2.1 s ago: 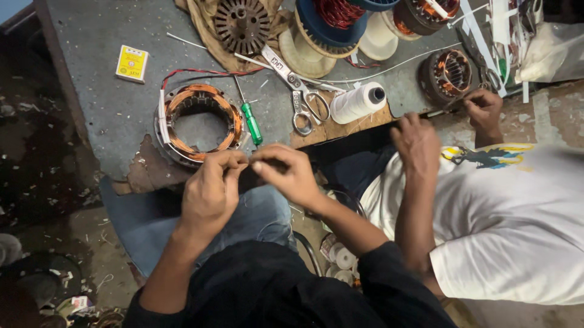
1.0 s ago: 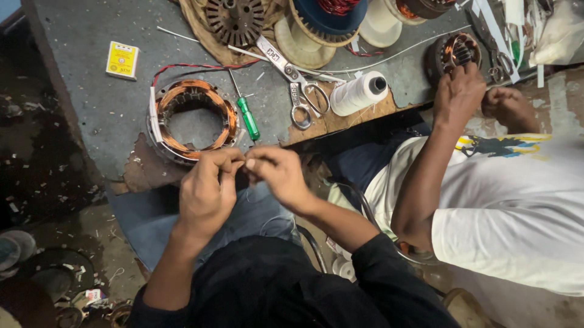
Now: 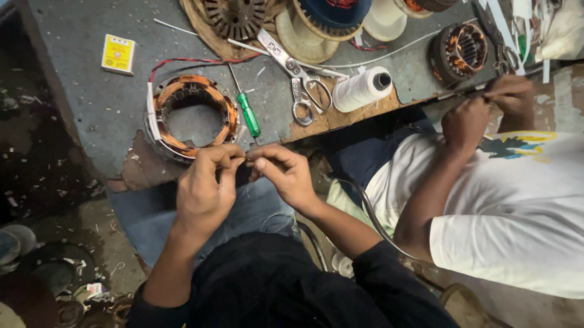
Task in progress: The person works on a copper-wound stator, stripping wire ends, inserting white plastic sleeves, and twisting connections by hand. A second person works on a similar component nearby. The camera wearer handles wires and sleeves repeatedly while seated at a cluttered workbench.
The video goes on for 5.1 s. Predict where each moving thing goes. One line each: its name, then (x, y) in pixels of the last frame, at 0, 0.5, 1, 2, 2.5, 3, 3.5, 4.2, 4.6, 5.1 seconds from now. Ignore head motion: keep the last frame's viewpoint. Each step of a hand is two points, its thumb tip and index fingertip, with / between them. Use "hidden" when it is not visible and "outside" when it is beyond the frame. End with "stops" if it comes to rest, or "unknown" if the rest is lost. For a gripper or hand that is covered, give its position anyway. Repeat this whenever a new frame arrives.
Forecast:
right hand: (259, 162)/(252, 156) (253, 166)/(259, 158) (253, 166)/(254, 157) (260, 168)/(260, 155) (258, 170)/(260, 151) (264, 167)/(266, 157) (267, 166)/(271, 158) (270, 167)/(272, 160) (266, 166)/(266, 158) (259, 165)/(264, 158)

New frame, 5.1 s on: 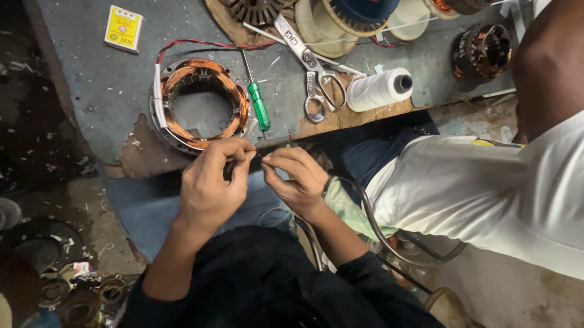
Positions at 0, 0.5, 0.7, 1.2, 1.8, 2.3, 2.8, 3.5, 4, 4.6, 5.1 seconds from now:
right hand: (265, 161)/(272, 155) (273, 150)/(280, 141) (273, 146)/(280, 139) (261, 160)/(266, 153) (266, 150)/(271, 143) (265, 148)/(269, 141) (268, 148)/(272, 139) (264, 156)/(261, 149) (264, 150)/(262, 144) (272, 152)/(271, 144) (270, 170)/(270, 149)

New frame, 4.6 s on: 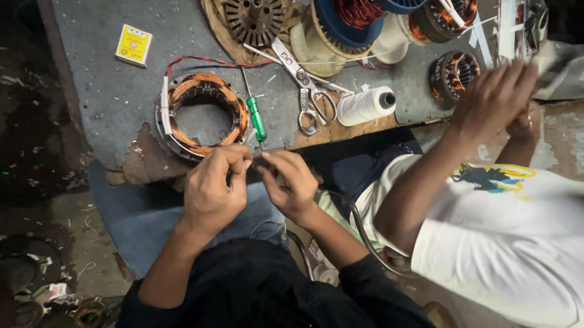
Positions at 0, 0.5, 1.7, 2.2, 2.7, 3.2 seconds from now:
thin stator lead wire: (255, 159) (254, 158) hidden (235, 162) stops
blue-green banknote: hidden hidden hidden (284, 223) (242, 215) (238, 217)
left hand: (247, 161)/(237, 162) (241, 166)/(242, 165) (293, 267)/(306, 260) (254, 229)/(265, 212) (237, 213)/(242, 207) (233, 218)/(240, 204)
right hand: (268, 162)/(266, 154) (265, 180)/(265, 160) (402, 158)/(408, 151) (293, 220)/(304, 196) (283, 206)/(289, 180) (278, 199)/(286, 184)

